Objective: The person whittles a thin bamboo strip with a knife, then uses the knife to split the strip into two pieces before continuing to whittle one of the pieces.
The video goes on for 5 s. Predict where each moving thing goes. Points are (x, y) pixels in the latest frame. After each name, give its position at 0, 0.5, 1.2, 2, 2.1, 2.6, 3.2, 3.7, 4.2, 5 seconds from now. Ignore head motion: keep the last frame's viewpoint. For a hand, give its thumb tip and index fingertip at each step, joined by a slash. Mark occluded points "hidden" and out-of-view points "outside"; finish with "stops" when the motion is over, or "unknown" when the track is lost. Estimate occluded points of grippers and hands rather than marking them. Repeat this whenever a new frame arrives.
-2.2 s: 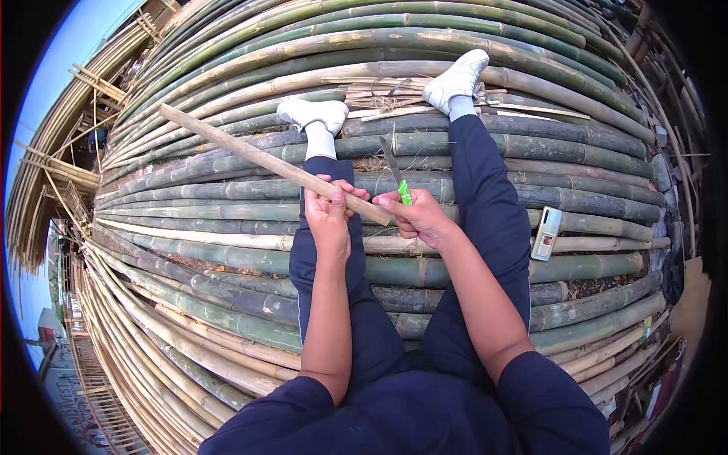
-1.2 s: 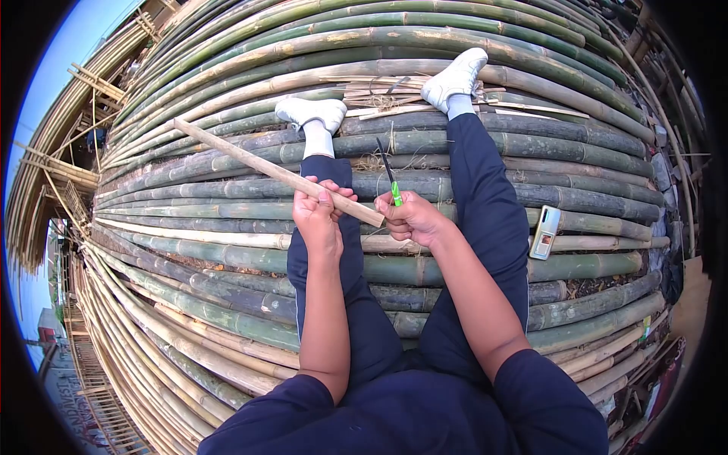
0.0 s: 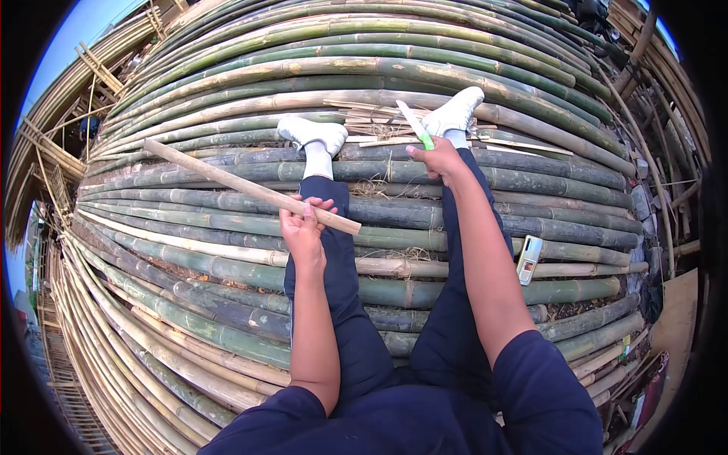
flat bamboo strip: (253, 189) (390, 127) (345, 218) (387, 195) (389, 194) (392, 201) (391, 206) (382, 205) stops
green-handled knife: (422, 133) (402, 215) (389, 257) (451, 196) (446, 197) (405, 210) (410, 219) (362, 227) (375, 227) (359, 225)
left hand: (308, 205)/(300, 197) (395, 232)/(397, 219) (243, 155)/(284, 135) (316, 222)/(328, 237) (325, 218)/(335, 233) (335, 214)/(343, 240) (345, 221)/(353, 246) (327, 224)/(332, 246) (351, 228)/(343, 249) (342, 228)/(338, 249)
right hand: (406, 149)/(416, 148) (390, 221)/(391, 225) (389, 271)/(391, 263) (441, 203)/(442, 207) (438, 202)/(439, 208) (411, 218)/(407, 226) (415, 224)/(411, 229) (369, 238)/(378, 241) (381, 239)/(390, 242) (367, 237)/(376, 239)

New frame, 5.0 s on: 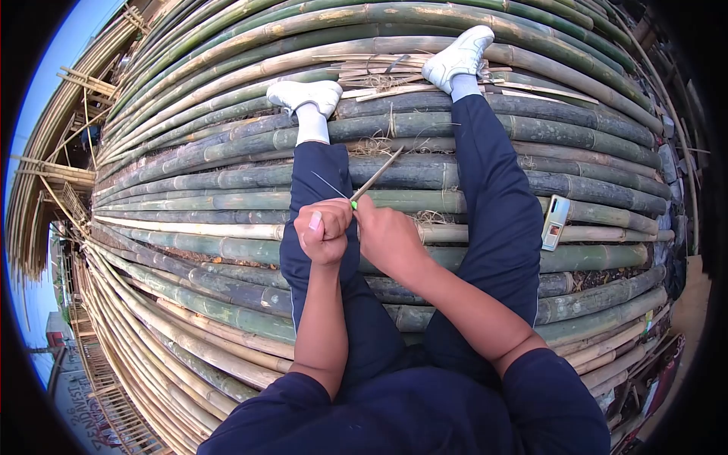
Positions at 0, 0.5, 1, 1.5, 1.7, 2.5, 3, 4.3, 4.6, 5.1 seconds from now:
flat bamboo strip: (371, 181) (376, 179) (369, 180) (369, 181) (367, 184) (375, 192) (379, 193) (373, 193) stops
green-handled knife: (350, 201) (354, 200) (371, 190) (357, 201) (345, 205) (349, 207) (373, 206) (362, 195) (376, 203) (377, 208)
left hand: (318, 217)/(323, 238) (321, 216)/(327, 237) (309, 214)/(318, 236) (326, 227)/(324, 241) (319, 223)/(318, 241) (324, 229)/(322, 245) (343, 234)/(339, 248) (334, 232)/(329, 246) stops
right hand: (360, 214)/(371, 216) (370, 213)/(377, 212) (385, 209)/(391, 206) (368, 215)/(379, 213) (359, 217)/(367, 213) (365, 222)/(368, 223) (391, 228)/(390, 218) (385, 216)/(384, 207) (397, 222)/(398, 219) (395, 224)/(396, 222)

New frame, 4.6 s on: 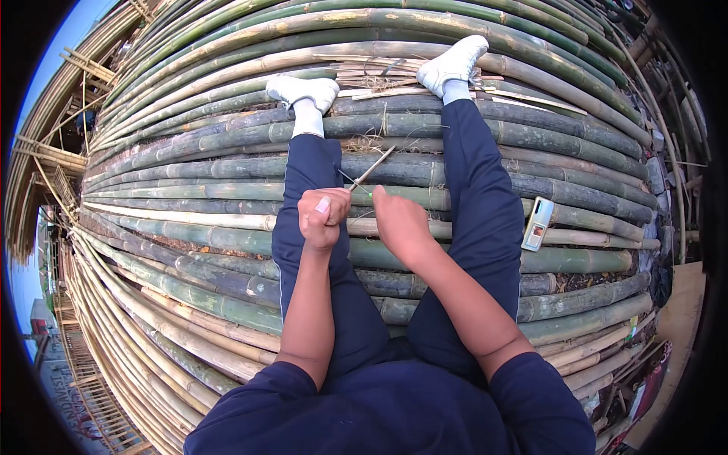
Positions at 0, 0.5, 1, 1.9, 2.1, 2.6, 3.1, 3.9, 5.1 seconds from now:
flat bamboo strip: (365, 175) (361, 175) (358, 175) (359, 170) (352, 170) (350, 170) (359, 170) (352, 167) (362, 168)
green-handled knife: (366, 190) (367, 195) (360, 191) (369, 181) (358, 182) (359, 178) (384, 169) (375, 181) (365, 180)
left hand: (329, 205)/(323, 221) (327, 204)/(322, 220) (320, 202)/(316, 220) (333, 206)/(327, 222) (304, 196)/(301, 216) (304, 199)/(304, 217) (334, 205)/(330, 220) (314, 198)/(314, 216) (320, 198)/(318, 215)
right hand: (386, 209)/(386, 206) (384, 210)/(384, 208) (374, 205)/(374, 206) (378, 197)/(383, 193) (374, 201)/(374, 194) (371, 194)/(373, 188) (393, 186)/(395, 181) (377, 198)/(383, 194) (360, 188)/(362, 193)

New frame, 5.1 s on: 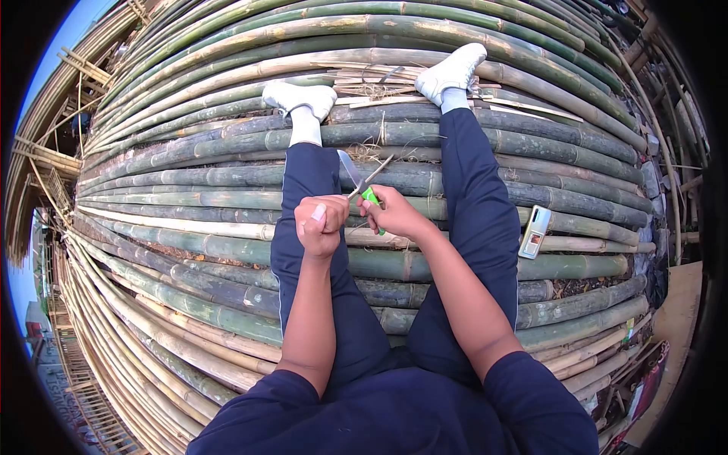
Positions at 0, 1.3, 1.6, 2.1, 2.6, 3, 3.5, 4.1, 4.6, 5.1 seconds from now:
green-handled knife: (365, 191) (355, 197) (362, 195) (363, 193) (375, 191) (374, 185) (351, 198) (380, 186) (345, 192) (358, 194)
left hand: (324, 213)/(320, 230) (317, 215)/(311, 234) (331, 218)/(324, 234) (338, 220)/(327, 234) (321, 215)/(315, 232) (321, 214)/(316, 233) (328, 216)/(323, 232) (331, 215)/(325, 234) (300, 206)/(298, 227) (337, 211)/(328, 229)
right hand: (361, 199)/(362, 204) (366, 195)/(368, 213) (372, 191)/(373, 209) (373, 189)/(375, 209) (380, 187)/(380, 204) (381, 182)/(377, 205) (363, 194)/(362, 220) (387, 186)/(382, 209) (357, 185)/(357, 205) (375, 189)/(373, 210)

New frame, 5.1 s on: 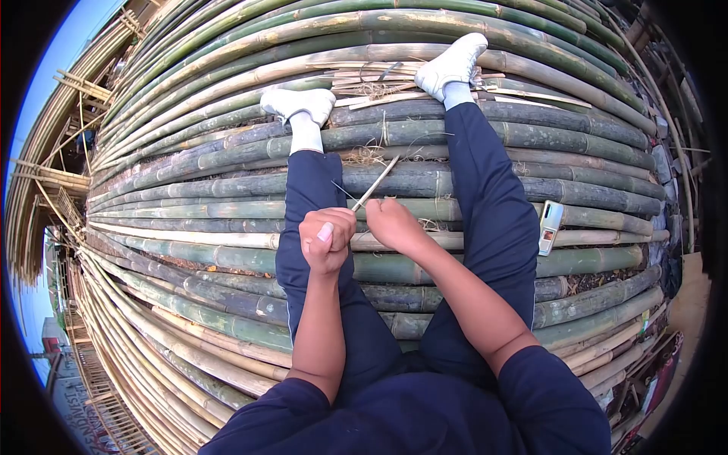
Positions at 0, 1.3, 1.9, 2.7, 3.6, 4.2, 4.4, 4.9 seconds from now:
flat bamboo strip: (371, 190) (358, 189) (362, 188) (356, 188) (374, 195) (363, 192) (354, 189) (356, 189)
green-handled knife: (361, 204) (374, 192) (360, 199) (361, 200) (377, 189) (395, 186) (367, 203) (378, 195)
left hand: (333, 233)/(328, 248) (310, 226)/(311, 245) (321, 230)/(318, 247) (307, 228)/(308, 244) (344, 241)/(337, 256) (339, 239)/(332, 251) (314, 228)/(314, 246) (317, 228)/(316, 244)
right hand: (377, 198)/(377, 219) (388, 188)/(382, 215) (368, 197)/(367, 217) (371, 198)/(374, 226) (386, 184)/(386, 199) (399, 180)/(399, 196) (375, 199)/(378, 224) (389, 195)/(386, 220)

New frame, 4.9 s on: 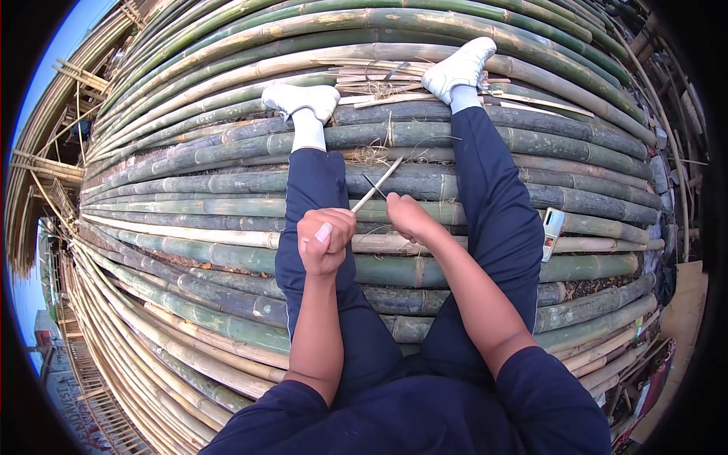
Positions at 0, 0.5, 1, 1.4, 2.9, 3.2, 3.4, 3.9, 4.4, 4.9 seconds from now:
flat bamboo strip: (371, 192) (364, 203) (325, 265) (336, 269) (366, 271) (374, 269) (373, 270) (376, 273) (360, 263) (375, 266)
green-handled knife: (384, 197) (386, 192) (411, 222) (419, 216) (372, 256) (385, 231) (380, 236) (394, 218) (377, 225) (387, 226)
left hand: (330, 233)/(326, 249) (323, 242)/(322, 260) (254, 316)/(274, 334) (242, 305)/(266, 330) (296, 345)/(302, 350) (307, 350)/(310, 354) (312, 353)/(314, 354) (317, 358)/(321, 355) (303, 296)/(333, 298) (335, 349)/(354, 323)
right hand: (396, 197)/(391, 222) (391, 191)/(394, 219) (406, 228)/(404, 241) (417, 219)/(414, 234) (381, 261)/(390, 279) (396, 236)/(404, 258) (385, 244)/(392, 262) (400, 222)/(401, 242) (382, 227)/(386, 247) (395, 226)/(400, 254)

